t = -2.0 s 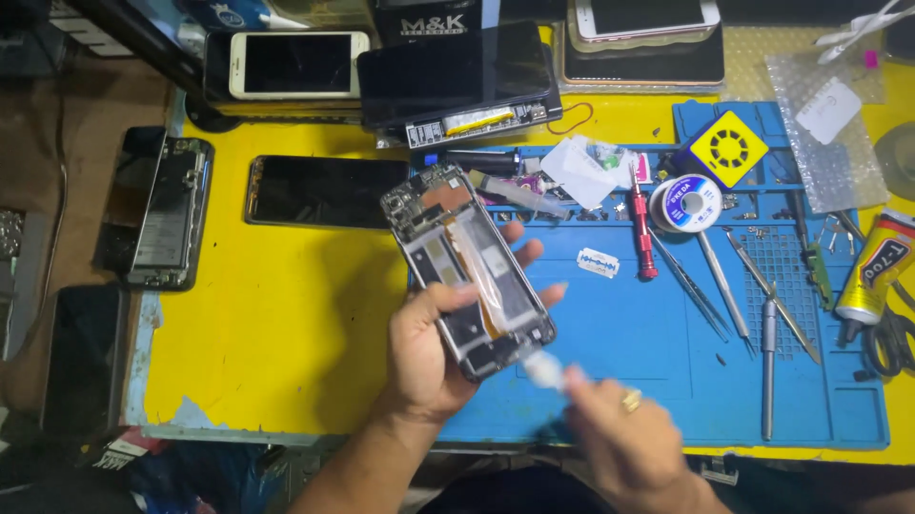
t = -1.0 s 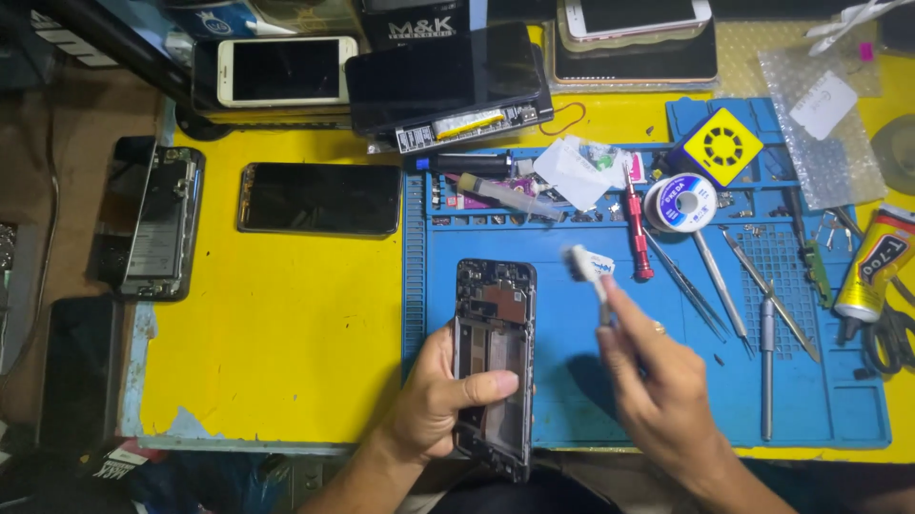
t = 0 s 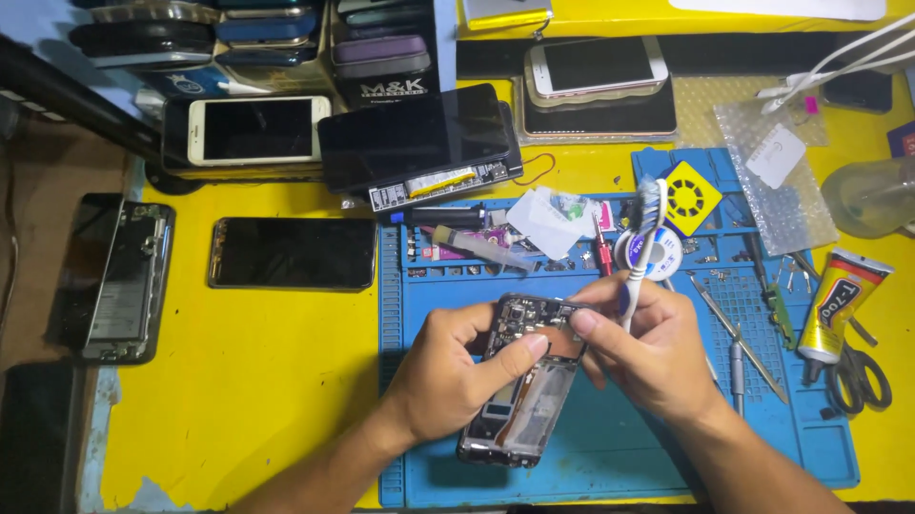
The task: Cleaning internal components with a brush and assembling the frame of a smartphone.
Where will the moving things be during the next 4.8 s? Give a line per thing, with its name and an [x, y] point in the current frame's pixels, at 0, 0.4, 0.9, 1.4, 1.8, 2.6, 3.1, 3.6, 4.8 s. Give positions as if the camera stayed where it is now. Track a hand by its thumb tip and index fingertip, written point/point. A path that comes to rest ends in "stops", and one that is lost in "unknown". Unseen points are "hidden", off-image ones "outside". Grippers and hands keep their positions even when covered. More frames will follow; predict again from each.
open smartphone frame with copper-shielded circuit board: [522, 380] [496, 379] [496, 384] [502, 376] [498, 384] [457, 365] [457, 357] [476, 348] [470, 341]
white toothbrush: [639, 268] [613, 279] [608, 283] [602, 274] [607, 290] [554, 323] [543, 407] [596, 292] [560, 339]
left hand: [540, 343]/[547, 337] [502, 340]/[517, 339] [504, 331]/[524, 333] [500, 331]/[516, 328] [500, 339]/[517, 337] [470, 294]/[485, 283] [472, 296]/[477, 292] [498, 355]/[481, 346] [480, 369]/[482, 326]
right hand: [578, 320]/[572, 310] [578, 320]/[563, 312] [571, 334]/[558, 344] [559, 334]/[556, 341] [562, 345]/[563, 358] [557, 333]/[529, 303] [543, 408]/[504, 391] [591, 313]/[579, 284] [579, 313]/[553, 287]

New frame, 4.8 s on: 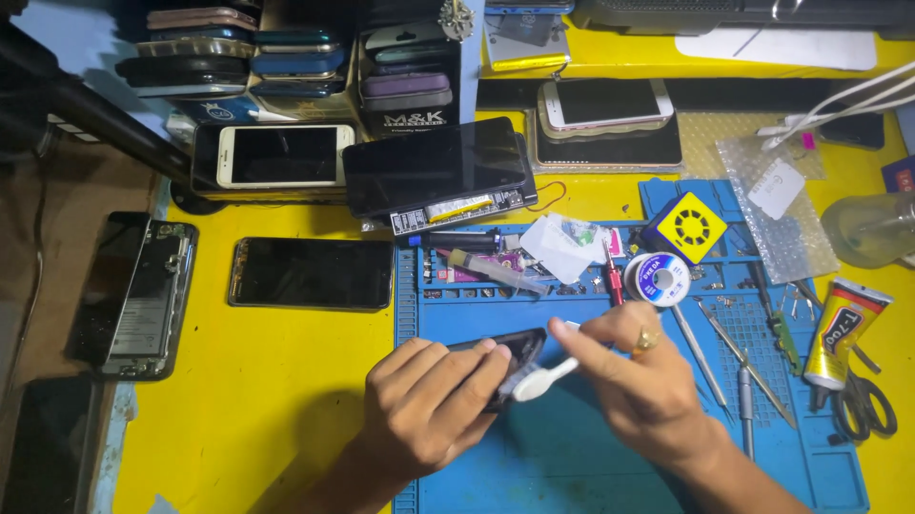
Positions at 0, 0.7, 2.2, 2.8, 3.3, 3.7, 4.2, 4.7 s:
open smartphone frame with copper-shielded circuit board: [493, 364] [476, 354] [519, 366] [520, 384] [526, 396] [526, 397] [529, 404] [544, 392]
white toothbrush: [575, 363] [601, 308] [621, 345] [628, 344] [629, 335] [627, 335] [624, 335] [636, 322]
left hand: [503, 391]/[504, 350] [497, 350]/[489, 338] [544, 365]/[500, 344] [507, 339]/[508, 339] [509, 340]/[505, 338] [499, 334]/[503, 340] [486, 334]/[500, 348] [462, 319]/[472, 314]
right hand: [593, 338]/[569, 313] [590, 332]/[575, 300] [553, 366]/[588, 380] [558, 368]/[587, 375] [562, 364]/[581, 369] [561, 368]/[582, 372] [560, 367]/[587, 373] [576, 350]/[591, 354]

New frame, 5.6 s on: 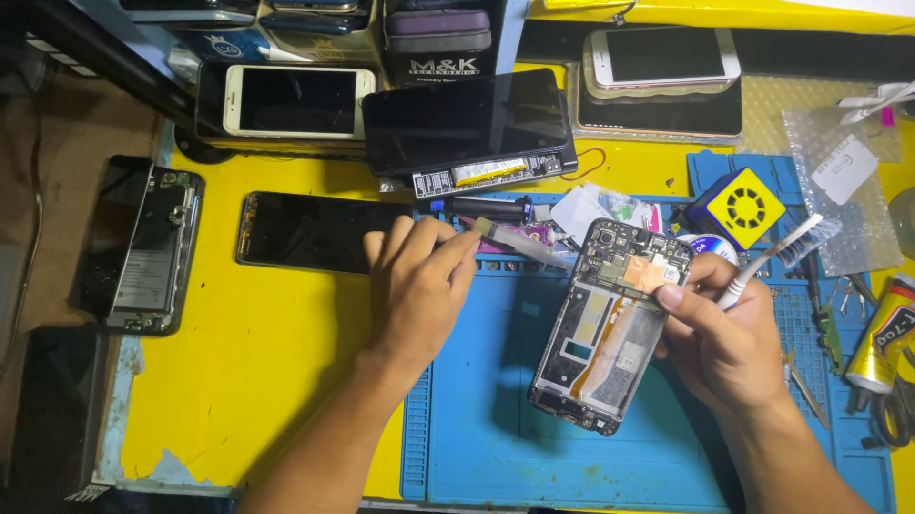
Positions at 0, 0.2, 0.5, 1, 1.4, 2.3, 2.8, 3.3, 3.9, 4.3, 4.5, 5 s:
open smartphone frame with copper-shielded circuit board: [612, 326] [605, 329] [594, 340] [581, 342] [568, 367] [535, 357] [534, 360] [530, 359] [544, 364] [546, 372] [548, 371] [547, 382]
white toothbrush: [748, 274] [741, 279] [724, 279] [707, 287] [710, 283] [675, 319] [671, 326] [671, 327] [667, 307] [671, 309] [673, 308] [669, 317]
left hand: [470, 239]/[477, 239] [474, 232]/[477, 233] [474, 232]/[483, 221] [559, 344]/[576, 330] [553, 360]/[552, 364] [537, 318]/[535, 317] [527, 319]/[534, 323] [528, 320]/[529, 326] [525, 334]/[536, 320] [536, 328]/[546, 337] [540, 336]/[548, 335] [538, 351]/[548, 336]
right hand: [664, 298]/[676, 293] [656, 301]/[670, 296] [649, 307]/[661, 307] [631, 313]/[644, 319] [647, 308]/[616, 287] [593, 356]/[591, 334] [589, 362]/[590, 340] [588, 362]/[588, 342] [599, 347]/[594, 332] stops

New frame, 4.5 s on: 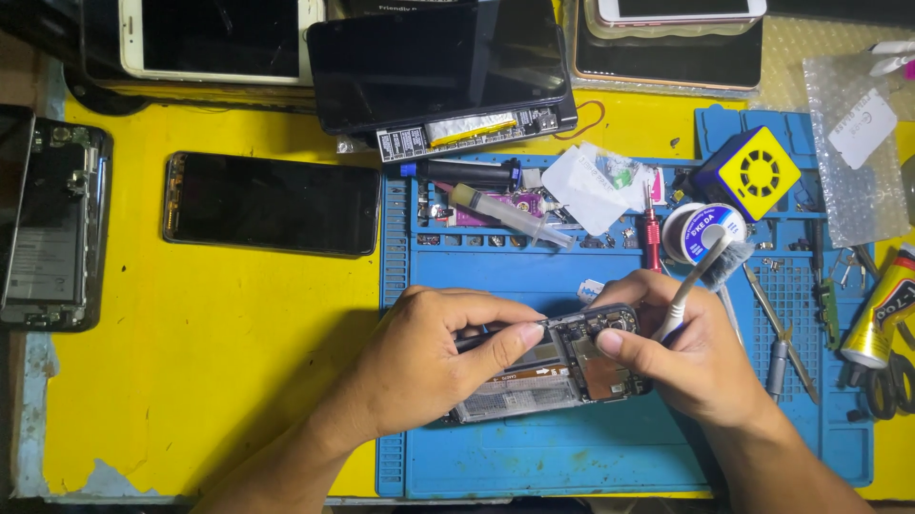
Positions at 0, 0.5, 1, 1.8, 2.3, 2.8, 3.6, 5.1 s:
open smartphone frame with copper-shielded circuit board: [540, 368] [540, 382] [530, 404] [534, 399] [533, 400] [541, 400] [543, 392] [585, 289]
white toothbrush: [683, 293] [680, 305] [656, 368] [634, 394] [645, 359] [644, 362] [700, 302] [620, 240]
left hand: [535, 333]/[542, 328] [532, 350]/[542, 329] [529, 384]/[547, 358] [535, 367]/[543, 363] [535, 366]/[548, 362] [539, 372]/[555, 363] [539, 356]/[551, 348] [530, 344]/[553, 285]
right hand: [603, 338]/[595, 320] [604, 346]/[594, 321] [575, 383]/[557, 365] [561, 380]/[553, 363] [564, 367]/[558, 356] [565, 370]/[562, 366] [620, 314]/[606, 285] [600, 348]/[642, 244]

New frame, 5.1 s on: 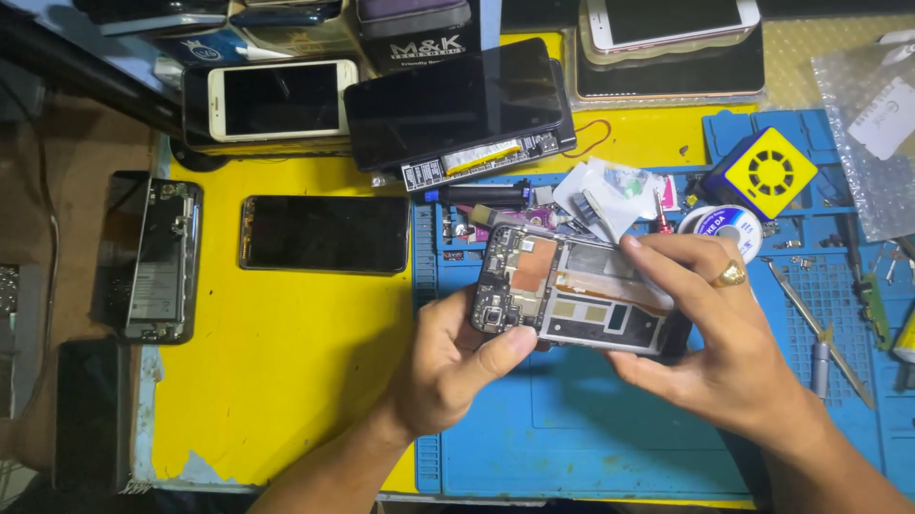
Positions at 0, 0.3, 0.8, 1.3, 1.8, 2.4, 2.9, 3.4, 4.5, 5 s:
left hand: [525, 338]/[549, 288] [537, 347]/[549, 307] [543, 345]/[546, 285] [543, 337]/[541, 274] [544, 336]/[539, 276] [540, 330]/[535, 282] [544, 328]/[541, 276] [540, 335]/[546, 283] [510, 333]/[547, 293] [505, 324]/[529, 316]
right hand: [608, 347]/[633, 248] [610, 344]/[640, 253] [603, 348]/[631, 261] [598, 347]/[622, 262] [597, 349]/[620, 264] [594, 345]/[617, 267] [583, 354]/[559, 348] [581, 352]/[559, 348] [582, 355]/[567, 356] [585, 352]/[587, 351]

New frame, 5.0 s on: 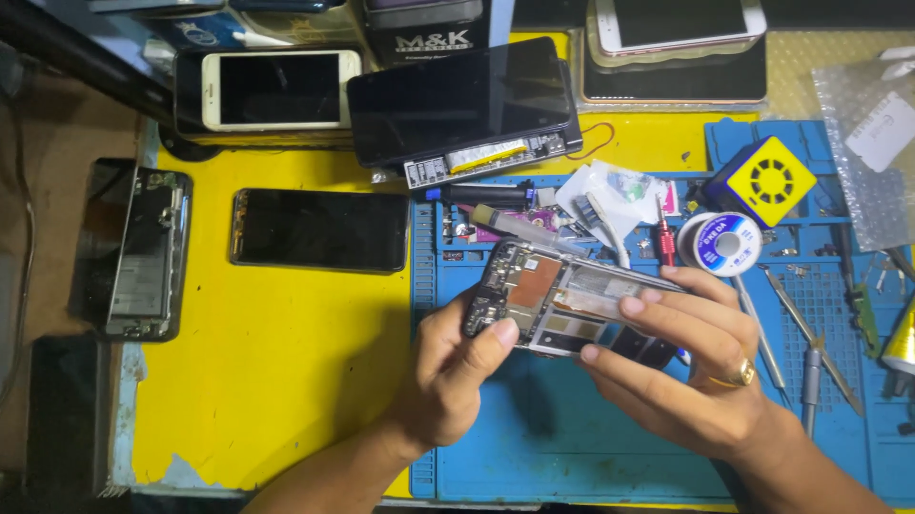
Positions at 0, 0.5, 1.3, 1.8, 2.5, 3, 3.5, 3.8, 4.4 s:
open smartphone frame with copper-shielded circuit board: [572, 306] [569, 305] [581, 352] [588, 377] [584, 370] [580, 367] [575, 367] [580, 364] [587, 363]
left hand: [509, 326]/[531, 318] [496, 313]/[517, 300] [520, 331]/[553, 313] [535, 340]/[563, 326] [535, 339]/[552, 347] [533, 319]/[525, 354] [533, 319]/[524, 353] [527, 323]/[549, 333] [533, 339]/[559, 326]
right hand: [587, 355]/[589, 355] [680, 301]/[667, 262] [620, 341]/[583, 313] [623, 330]/[586, 328] [623, 337]/[588, 328] [617, 341]/[585, 330] [616, 340]/[584, 327] [622, 331]/[589, 318] [628, 327]/[592, 314]

